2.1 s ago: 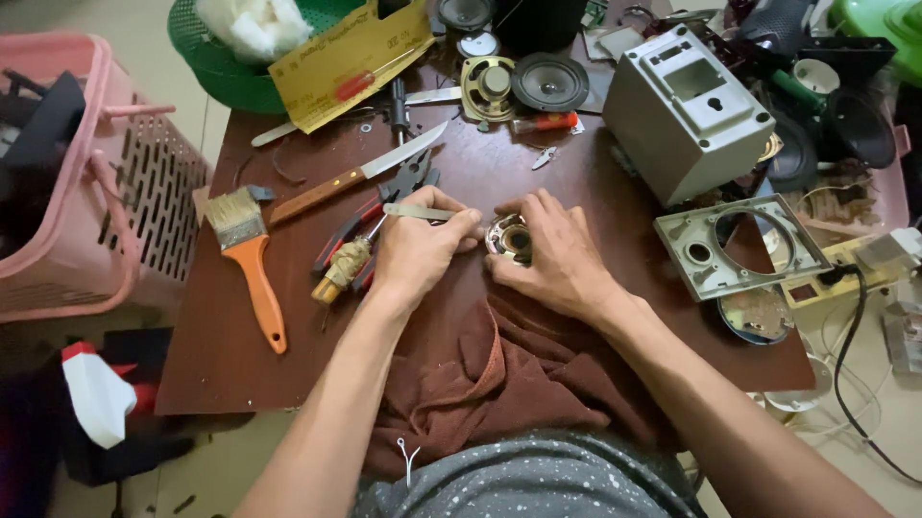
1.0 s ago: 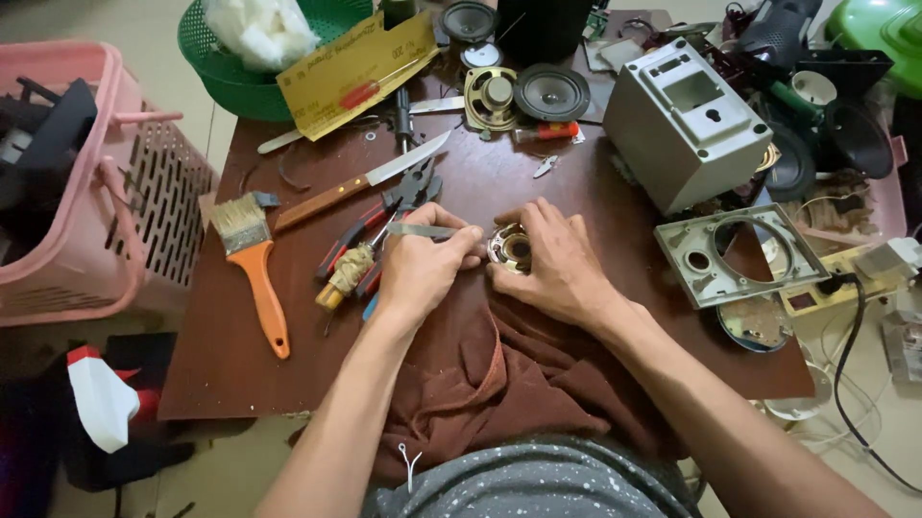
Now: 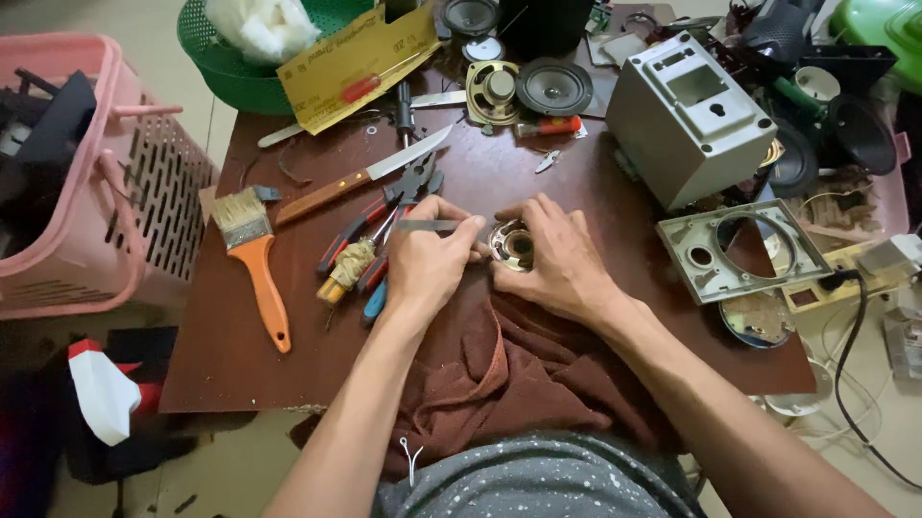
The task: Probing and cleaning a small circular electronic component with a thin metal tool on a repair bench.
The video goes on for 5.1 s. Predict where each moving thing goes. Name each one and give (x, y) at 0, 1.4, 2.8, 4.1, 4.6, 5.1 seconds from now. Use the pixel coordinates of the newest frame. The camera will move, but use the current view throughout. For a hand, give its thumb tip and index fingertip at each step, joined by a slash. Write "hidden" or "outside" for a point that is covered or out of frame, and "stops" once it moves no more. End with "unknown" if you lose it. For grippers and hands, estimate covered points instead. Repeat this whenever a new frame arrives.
metal tweezers: (436, 226) (438, 235) (446, 225) (461, 254) (454, 253) (457, 235)
right hand: (491, 277)/(500, 219) (489, 278)/(500, 222) (498, 278)/(504, 208) (487, 256)/(529, 224) stops

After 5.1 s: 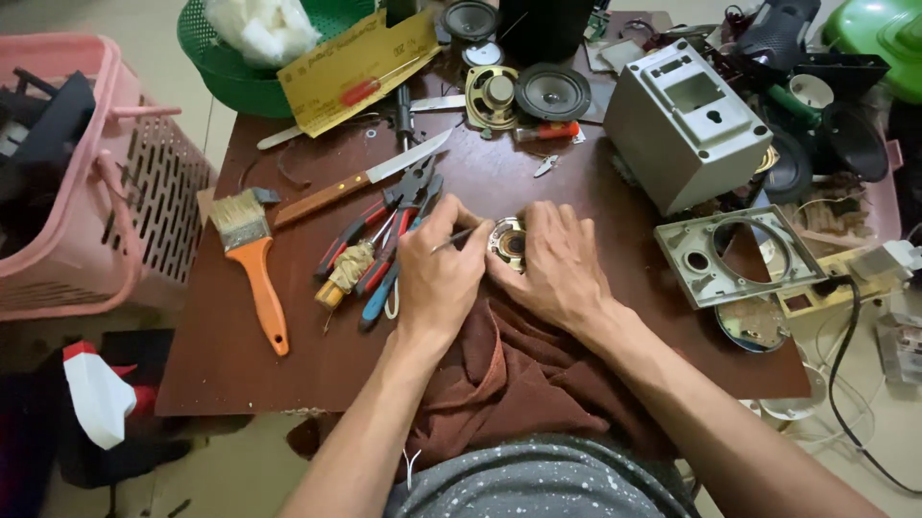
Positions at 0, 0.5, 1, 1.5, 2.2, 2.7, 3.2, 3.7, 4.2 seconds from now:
metal tweezers: (455, 239) (446, 248) (452, 238) (444, 231) (441, 229) (455, 265) (474, 279) (468, 278) (406, 250)
left hand: (488, 227)/(480, 229) (478, 236)/(470, 236) (488, 226)/(479, 226) (485, 224)/(475, 225) (481, 221)/(471, 223) (479, 246)/(469, 252) (485, 263)/(476, 268) (482, 256)/(475, 264) (451, 226)/(438, 236)

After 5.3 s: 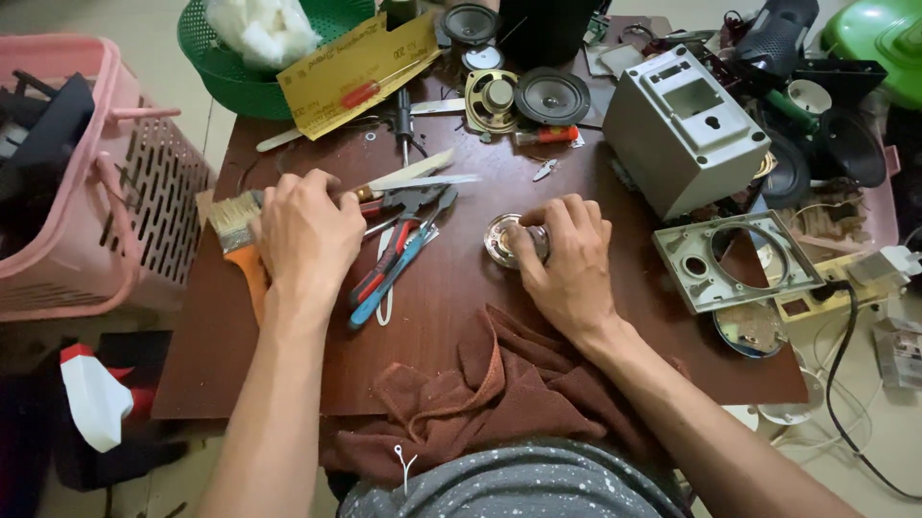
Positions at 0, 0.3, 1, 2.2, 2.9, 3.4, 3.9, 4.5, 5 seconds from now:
wooden-handled knife: (366, 189) (327, 165) (499, 255) (472, 306) (473, 320) (463, 307) (466, 307) (462, 309) (463, 319)
left hand: (345, 201)/(334, 192) (320, 186)/(314, 184) (475, 275)/(500, 247) (499, 285)/(498, 274) (505, 285)/(501, 276) (494, 272)/(494, 270) (485, 282)/(495, 277) (487, 282)/(494, 281) (493, 291)/(495, 289)
right hand: (510, 231)/(527, 228) (510, 232)/(528, 223) (541, 219)/(536, 184) (488, 270)/(512, 217) (493, 270)/(515, 215) (493, 276)/(511, 222) (488, 287)/(499, 232) (488, 285)/(498, 230) (485, 292)/(497, 229)

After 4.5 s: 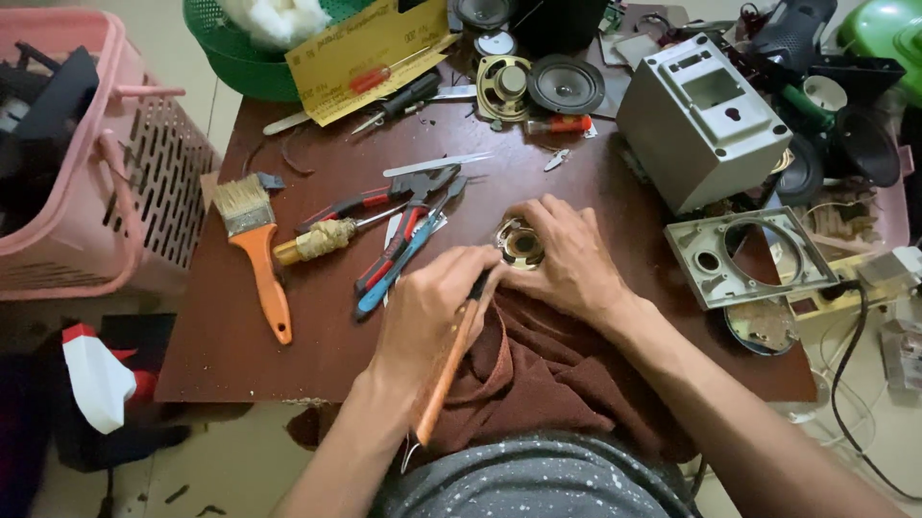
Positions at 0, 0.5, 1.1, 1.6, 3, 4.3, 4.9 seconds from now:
wooden-handled knife: (473, 298) (473, 309) (402, 271) (434, 277) (426, 270) (423, 264) (416, 268)
left hand: (499, 271)/(506, 270) (504, 281)/(507, 279) (462, 263)/(454, 231) (473, 249)/(486, 233) (470, 249)/(484, 238) (482, 240)/(488, 224) (479, 242)/(475, 224)
right hand: (497, 276)/(509, 220) (494, 283)/(507, 219) (502, 269)/(512, 194) (503, 267)/(517, 181) (504, 261)/(512, 188) (497, 263)/(518, 182) (495, 255)/(539, 191)

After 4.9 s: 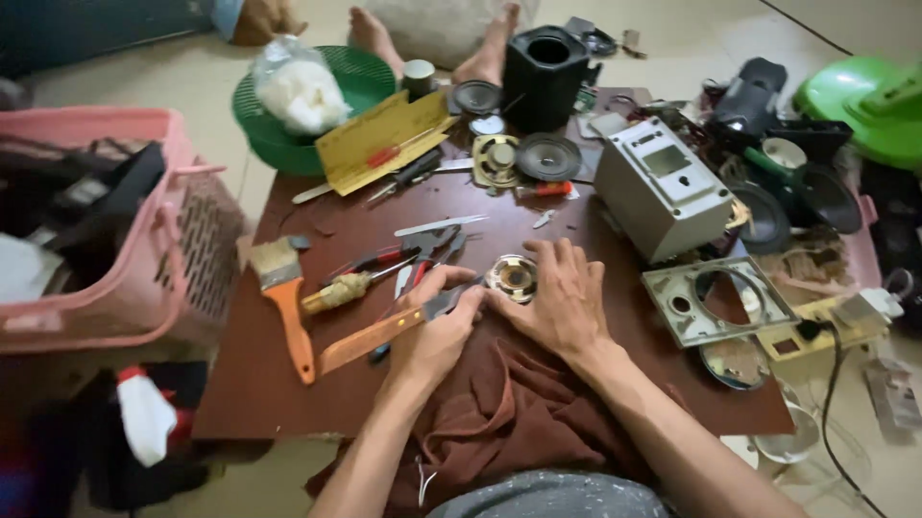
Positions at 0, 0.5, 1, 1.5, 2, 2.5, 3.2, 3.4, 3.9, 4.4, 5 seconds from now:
wooden-handled knife: (424, 312) (437, 300) (429, 309) (429, 307) (420, 300) (421, 301) (420, 306) (419, 304) (424, 306) (414, 295) (416, 297)
right hand: (492, 300)/(527, 245) (492, 304)/(513, 257) (490, 310)/(507, 259) (489, 303)/(509, 260) (490, 307)/(511, 260) (490, 308)/(515, 262) (486, 310)/(513, 253) (486, 309)/(507, 245) (490, 309)/(514, 252) stops

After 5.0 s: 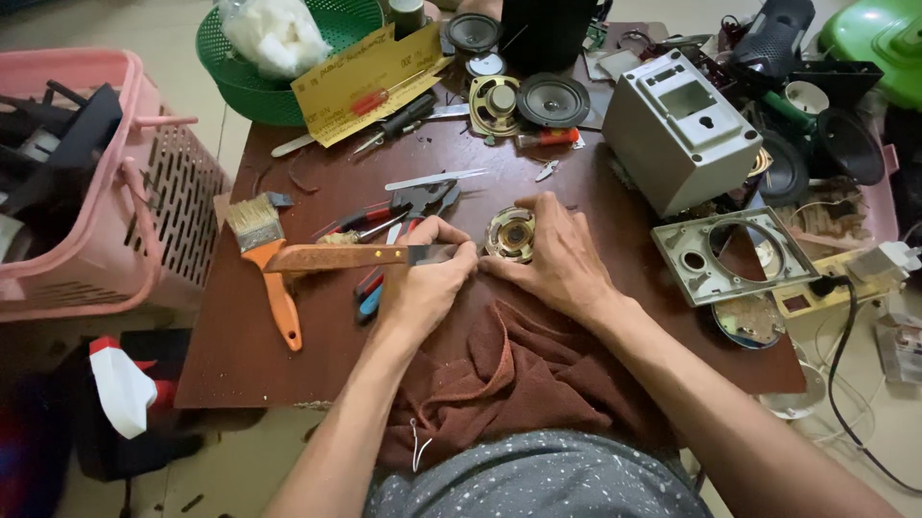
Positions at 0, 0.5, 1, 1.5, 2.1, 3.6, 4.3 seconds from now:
wooden-handled knife: (408, 255) (411, 258) (411, 259) (407, 255) (409, 252) (415, 261) (425, 269)

